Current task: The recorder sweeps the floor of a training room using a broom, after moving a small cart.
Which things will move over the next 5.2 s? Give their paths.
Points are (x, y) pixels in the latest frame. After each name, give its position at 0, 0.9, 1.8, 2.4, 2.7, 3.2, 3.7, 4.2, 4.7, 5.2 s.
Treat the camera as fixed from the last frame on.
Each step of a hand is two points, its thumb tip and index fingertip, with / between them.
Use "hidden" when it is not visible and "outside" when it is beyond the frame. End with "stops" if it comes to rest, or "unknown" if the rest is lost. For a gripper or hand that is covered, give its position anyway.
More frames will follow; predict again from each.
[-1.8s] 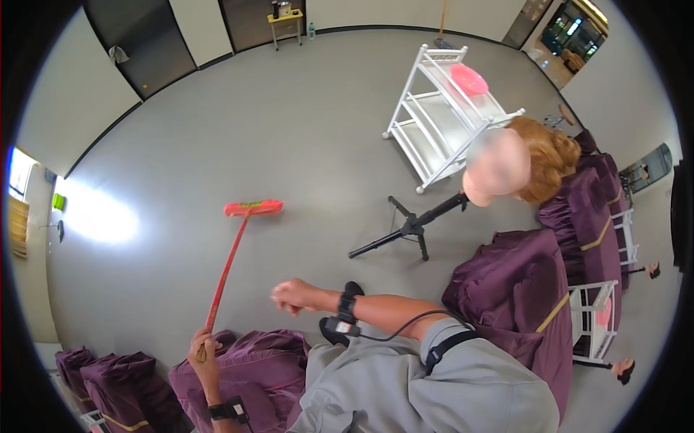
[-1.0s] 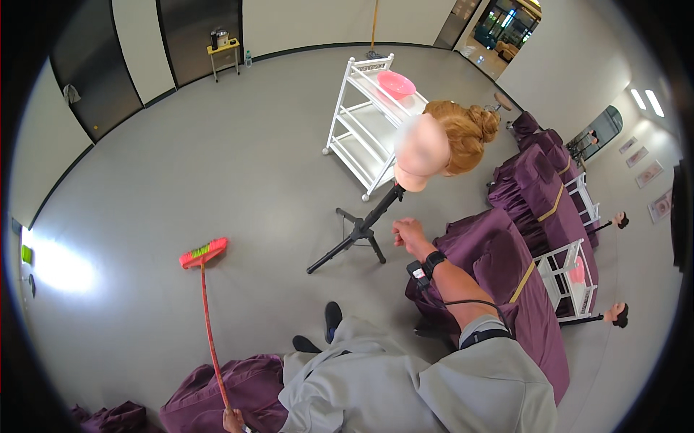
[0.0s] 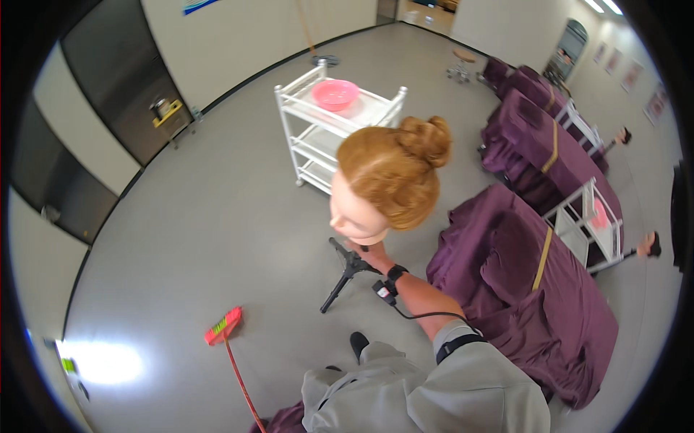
red broom: (231, 355) (241, 339) (241, 339) hidden hidden hidden hidden hidden hidden hidden
blonde mannequin head on tripod: (367, 225) (406, 316) outside outside outside outside outside outside outside outside
left hand: outside/(266, 432) (216, 348)/(219, 348) (293, 325)/(293, 323) (384, 335)/(381, 335) (420, 342)/(417, 341) (467, 353)/(463, 353) (477, 409)/(471, 408) (494, 412)/(488, 410) (493, 409)/(487, 406) (505, 394)/(502, 387)
right hand: (347, 242)/(352, 232) (374, 313)/(379, 307) (457, 431)/(460, 431) outside outside outside outside outside outside outside

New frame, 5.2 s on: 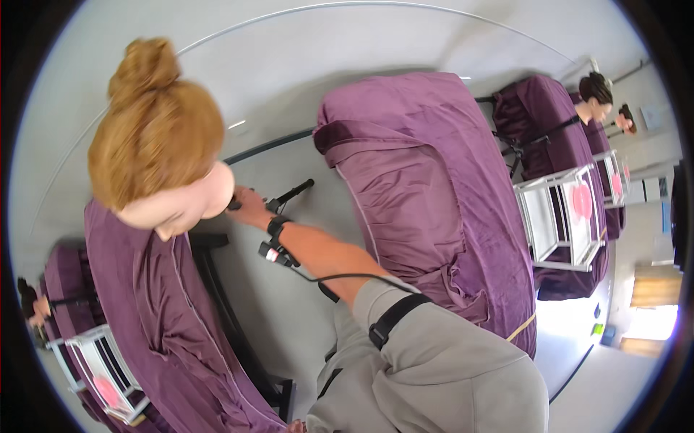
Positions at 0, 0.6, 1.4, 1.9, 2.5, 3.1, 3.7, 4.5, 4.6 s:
blonde mannequin head on tripod: (217, 193) (243, 181) (248, 164) (244, 176) (244, 176) (255, 167) (237, 180) (234, 187) (233, 187)
purple bed cover with gold stripe: (163, 319) (163, 319) (163, 319) (179, 347) (177, 338) (180, 336) (180, 329) stops
left hand: (305, 421)/(301, 417) (293, 410)/(296, 408) (272, 412)/(275, 412) (215, 388)/(211, 387) (222, 375)/(225, 379) (232, 388)/(240, 390) (237, 387)/(243, 390) stops
right hand: (228, 206)/(227, 192) (235, 198)/(237, 190) (244, 188)/(243, 184) (284, 240)/(283, 234) (332, 285)/(333, 274) (243, 191)/(264, 174) (238, 195)/(242, 190) stops

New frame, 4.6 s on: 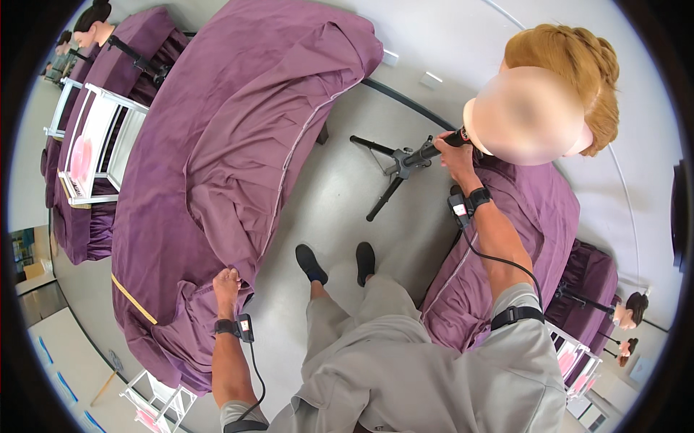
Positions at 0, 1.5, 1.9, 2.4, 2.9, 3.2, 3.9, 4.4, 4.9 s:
purple bed cover with gold stripe: (222, 168) (194, 218) (188, 235) (267, 174) stops
purple bed cover with gold stripe: (526, 233) (526, 233) (526, 233) (526, 233) (526, 233) (526, 233) (526, 233) (490, 333) (494, 345)
left hand: (234, 268)/(237, 276) (201, 290)/(186, 277) (250, 337)/(249, 336) (281, 338)/(277, 334) (271, 320)/(271, 319) (275, 293)/(276, 294) (277, 270)/(274, 269) (290, 317)/(290, 316) (294, 308)/(292, 306)
right hand: (437, 139)/(439, 137) (337, 236)/(339, 235) (349, 247)/(352, 247) (371, 244)/(373, 244) (427, 269)/(426, 270) (447, 305)/(444, 307) (439, 361)/(443, 362) (458, 339)/(461, 337) (444, 346)/(442, 348)

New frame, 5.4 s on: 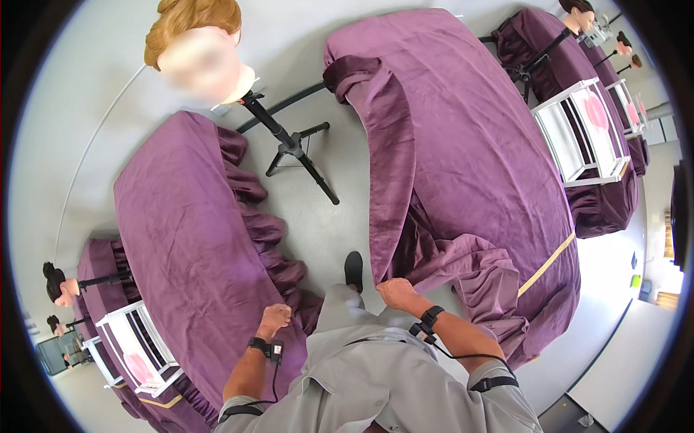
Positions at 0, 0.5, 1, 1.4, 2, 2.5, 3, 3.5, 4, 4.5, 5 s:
purple bed cover with gold stripe: (466, 179) (478, 199) (495, 216) (489, 222) (476, 187) stops
left hand: (287, 307)/(291, 307) (300, 305)/(300, 305) (319, 313)/(319, 313) (336, 313)/(333, 312) (345, 298)/(343, 296) (349, 302)/(348, 299) (317, 328)/(319, 328) (313, 337)/(316, 337) (297, 338)/(300, 337) (318, 342)/(318, 342) (331, 368)/(330, 361)
right hand: (382, 288)/(384, 288) (380, 278)/(377, 269) (504, 290)/(515, 278) (480, 305)/(481, 306) (432, 354)/(431, 353) (444, 349)/(442, 351) (461, 330)/(459, 331) (450, 343)/(447, 346) (438, 328)/(437, 327) (474, 272)/(480, 266) (458, 209)/(465, 196)

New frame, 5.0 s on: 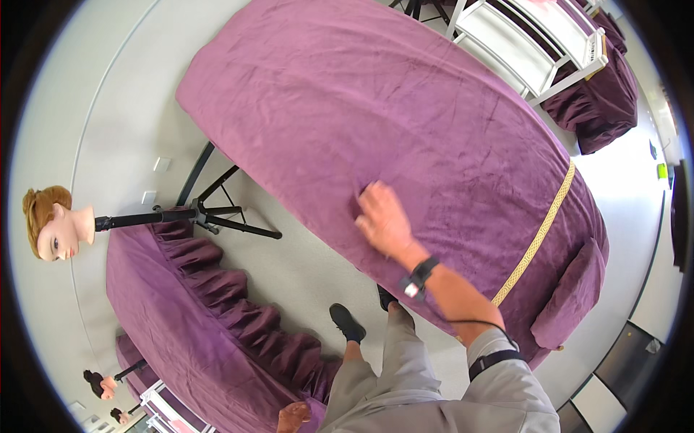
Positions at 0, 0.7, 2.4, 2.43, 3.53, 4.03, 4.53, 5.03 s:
left hand: (306, 410)/(305, 404) (308, 402)/(312, 401) (362, 400)/(365, 396) (371, 399)/(374, 395) (458, 414)/(462, 412) (462, 417)/(463, 410) (464, 421)/(463, 416) outside/(472, 430)
right hand: (362, 217)/(366, 195) (318, 221)/(315, 197) (363, 248)/(365, 249) (369, 242)/(371, 243) (371, 370)/(372, 363) (344, 382)/(346, 376) (361, 392)/(362, 386) outside/(390, 429)

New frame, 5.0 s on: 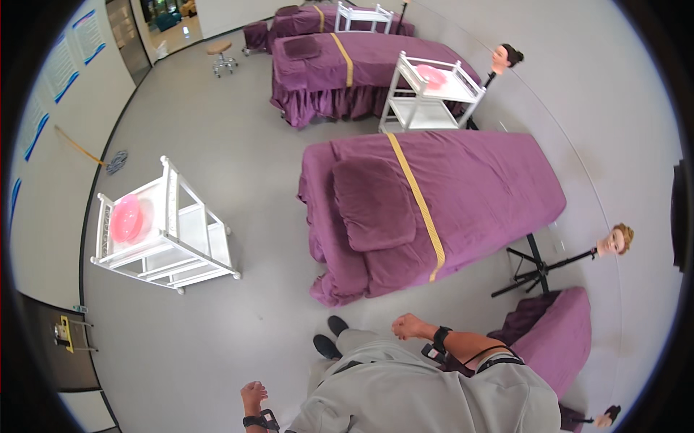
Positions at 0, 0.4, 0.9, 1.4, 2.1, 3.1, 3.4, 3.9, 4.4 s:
left hand: (258, 380)/(262, 381) (249, 374)/(256, 380) (246, 365)/(251, 371) (195, 346)/(195, 348) (209, 286)/(212, 290) (197, 280)/(195, 276) (172, 256)/(168, 254) (169, 273)/(168, 262) (146, 298)/(145, 293)
right hand: (392, 325)/(391, 326) (372, 301)/(373, 304) (346, 290)/(347, 295) (292, 292)/(294, 293) (352, 309)/(352, 312) (304, 368)/(302, 370) (303, 371)/(303, 372) (305, 411)/(303, 413) (300, 386)/(301, 388)

